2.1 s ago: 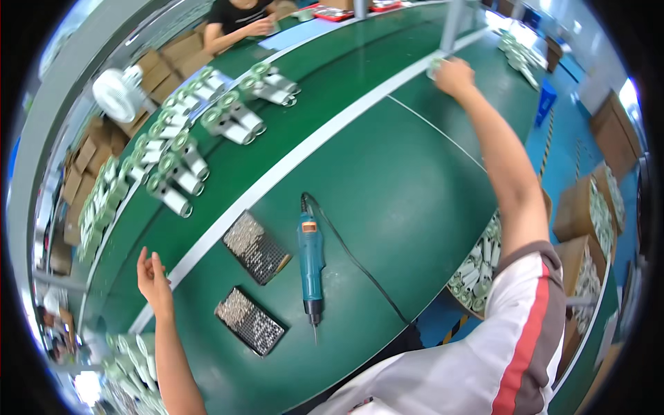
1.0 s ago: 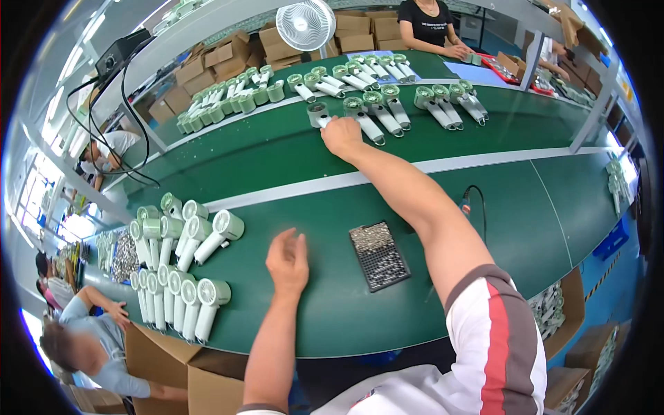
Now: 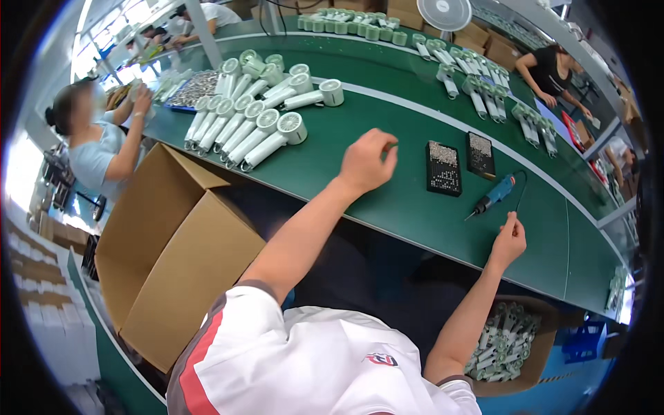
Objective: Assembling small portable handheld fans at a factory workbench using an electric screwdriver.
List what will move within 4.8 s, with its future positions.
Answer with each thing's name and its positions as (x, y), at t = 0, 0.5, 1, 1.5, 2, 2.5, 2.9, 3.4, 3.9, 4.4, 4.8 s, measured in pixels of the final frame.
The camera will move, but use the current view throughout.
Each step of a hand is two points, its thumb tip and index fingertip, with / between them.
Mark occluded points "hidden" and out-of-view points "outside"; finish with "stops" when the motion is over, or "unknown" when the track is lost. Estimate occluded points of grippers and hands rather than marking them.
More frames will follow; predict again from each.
mint green and white handheld fan: (276, 139) (281, 134) (342, 135) (400, 151) (403, 142) (410, 144) (410, 150) stops
teal corded electric screwdriver: (495, 195) (495, 195) (495, 195) (495, 195) (500, 191) (546, 181) (518, 132) (506, 141) stops
left hand: (393, 149)/(392, 142) (273, 151)/(262, 139) (350, 152)/(331, 153) (412, 158)/(402, 168) (414, 157)/(404, 160) (424, 158)/(415, 162) stops
right hand: (516, 212)/(512, 213) (500, 211)/(500, 214) (490, 214)/(491, 212) (392, 200)/(395, 188) (487, 186)/(501, 206) (540, 159)/(543, 155) (521, 109)/(514, 105) (506, 120)/(497, 125) stops

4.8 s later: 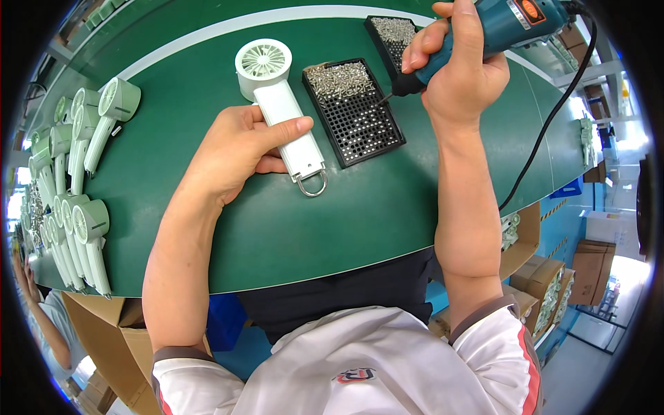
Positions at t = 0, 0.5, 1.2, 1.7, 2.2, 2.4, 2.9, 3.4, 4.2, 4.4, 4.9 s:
mint green and white handheld fan: (278, 105) (277, 104) (280, 103) (281, 103) (287, 100) (276, 98) (301, 90) (285, 88) (284, 85) (286, 76) (312, 171)
teal corded electric screwdriver: (477, 38) (463, 30) (509, 58) (459, 95) (435, 82) (376, 66) (404, 101) (499, 109) (503, 140) stops
left hand: (310, 119)/(299, 126) (311, 117)/(299, 125) (310, 115)/(303, 124) (310, 116)/(306, 122) (315, 115)/(310, 121) (309, 118)/(304, 117) (326, 119)/(315, 121) (319, 109)/(309, 111) (332, 114)/(307, 110) (332, 118)/(290, 116) (254, 185)/(291, 87)
right hand: outside/(437, 9) outside/(409, 29) (522, 22)/outside (484, 44)/(353, 11) (402, 64)/(344, 50) (336, 56)/(322, 69) (394, 69)/(366, 73) (487, 109)/(488, 110) (322, 177)/(346, 128) (314, 160)/(333, 121) (369, 208)/(341, 221)

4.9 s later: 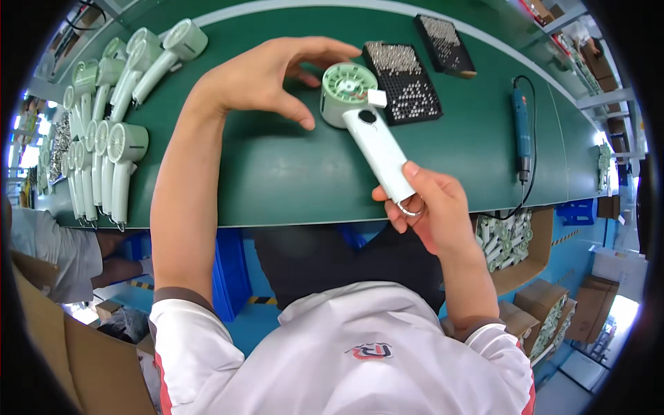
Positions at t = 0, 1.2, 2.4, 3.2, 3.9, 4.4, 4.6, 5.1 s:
mint green and white handheld fan: (364, 124) (365, 135) (366, 136) (370, 142) stops
teal corded electric screwdriver: (523, 132) hidden (547, 128) (510, 31) (499, 34) stops
left hand: (311, 127)/(356, 54) (344, 129)/(372, 50) (340, 136)/(367, 87) (349, 138)/(372, 91) (348, 143)/(368, 93) stops
right hand: (411, 163)/(383, 176) (372, 116)/(346, 67) (544, 111)/(528, 114) (541, 40)/(520, 26) (510, 14)/(482, 12) (528, 31)/(501, 21) (528, 31)/(501, 21) (491, 7)/(470, 14)

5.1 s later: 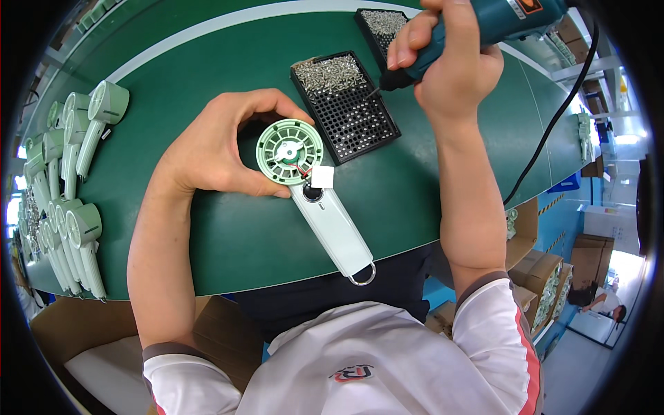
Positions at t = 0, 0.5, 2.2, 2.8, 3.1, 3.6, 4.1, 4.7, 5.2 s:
mint green and white handheld fan: (310, 191) (315, 190) (320, 191) (326, 202) (325, 205) (321, 197) stops
teal corded electric screwdriver: (467, 27) (452, 18) (393, 17) (270, 35) (257, 45) (484, 15) (479, 28) (463, 24) (482, 23)
left hand: (284, 198)/(302, 126) (288, 198)/(306, 125) (291, 192)/(308, 127) (293, 190)/(315, 96) (290, 192)/(311, 121) (296, 199)/(311, 135) stops
right hand: outside/(421, 2) outside outside/(249, 20) (166, 126)/(188, 130) (170, 116)/(184, 115) outside (459, 0)/outside outside/(404, 6) outside

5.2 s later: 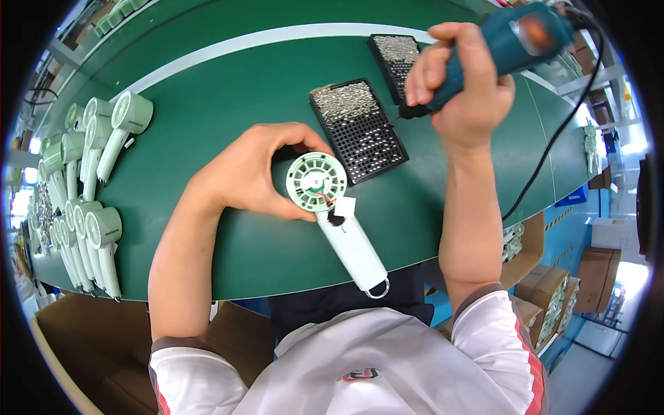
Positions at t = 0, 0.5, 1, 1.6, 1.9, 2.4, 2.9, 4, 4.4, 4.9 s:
teal corded electric screwdriver: (486, 57) (448, 72) (437, 64) (311, 51) (350, 50) (498, 62) (476, 65) (483, 59) (513, 106) (471, 107)
right hand: (477, 35)/(432, 27) outside (453, 8)/(330, 3) (242, 70)/(260, 88) (302, 53)/(281, 57) (486, 24)/(455, 27) (463, 23)/(435, 34) (454, 38)/(423, 35) (581, 78)/(471, 10) (532, 69)/(346, 44)

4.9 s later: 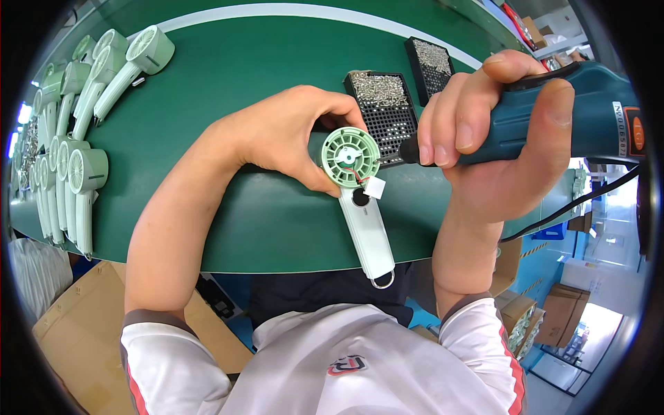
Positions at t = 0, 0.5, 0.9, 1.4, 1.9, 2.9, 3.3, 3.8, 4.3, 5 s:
mint green and white handheld fan: (360, 196) (362, 196) (362, 197) (363, 196) (343, 174) (371, 156) (400, 168) (396, 168) (407, 270) (458, 282)
teal corded electric screwdriver: (529, 119) (505, 106) (494, 109) (527, 107) (515, 148) (494, 167) stops
left hand: (336, 191)/(359, 141) (337, 191)/(360, 139) (336, 191)/(359, 141) (331, 189)/(359, 141) (325, 181)/(350, 126) (353, 158)/(364, 81) (369, 197)/(392, 88) (364, 192)/(387, 93) (374, 267)/(451, 231) (440, 245)/(470, 226)
right hand: (586, 107)/(462, 35) (504, 82)/(437, 65) (472, 87)/(435, 99) (434, 91)/(412, 95) (493, 144)/(498, 141) (383, 231)/(412, 189) (421, 232)/(445, 189) (418, 238)/(444, 195) (394, 299)/(415, 274) (454, 281)/(445, 292)

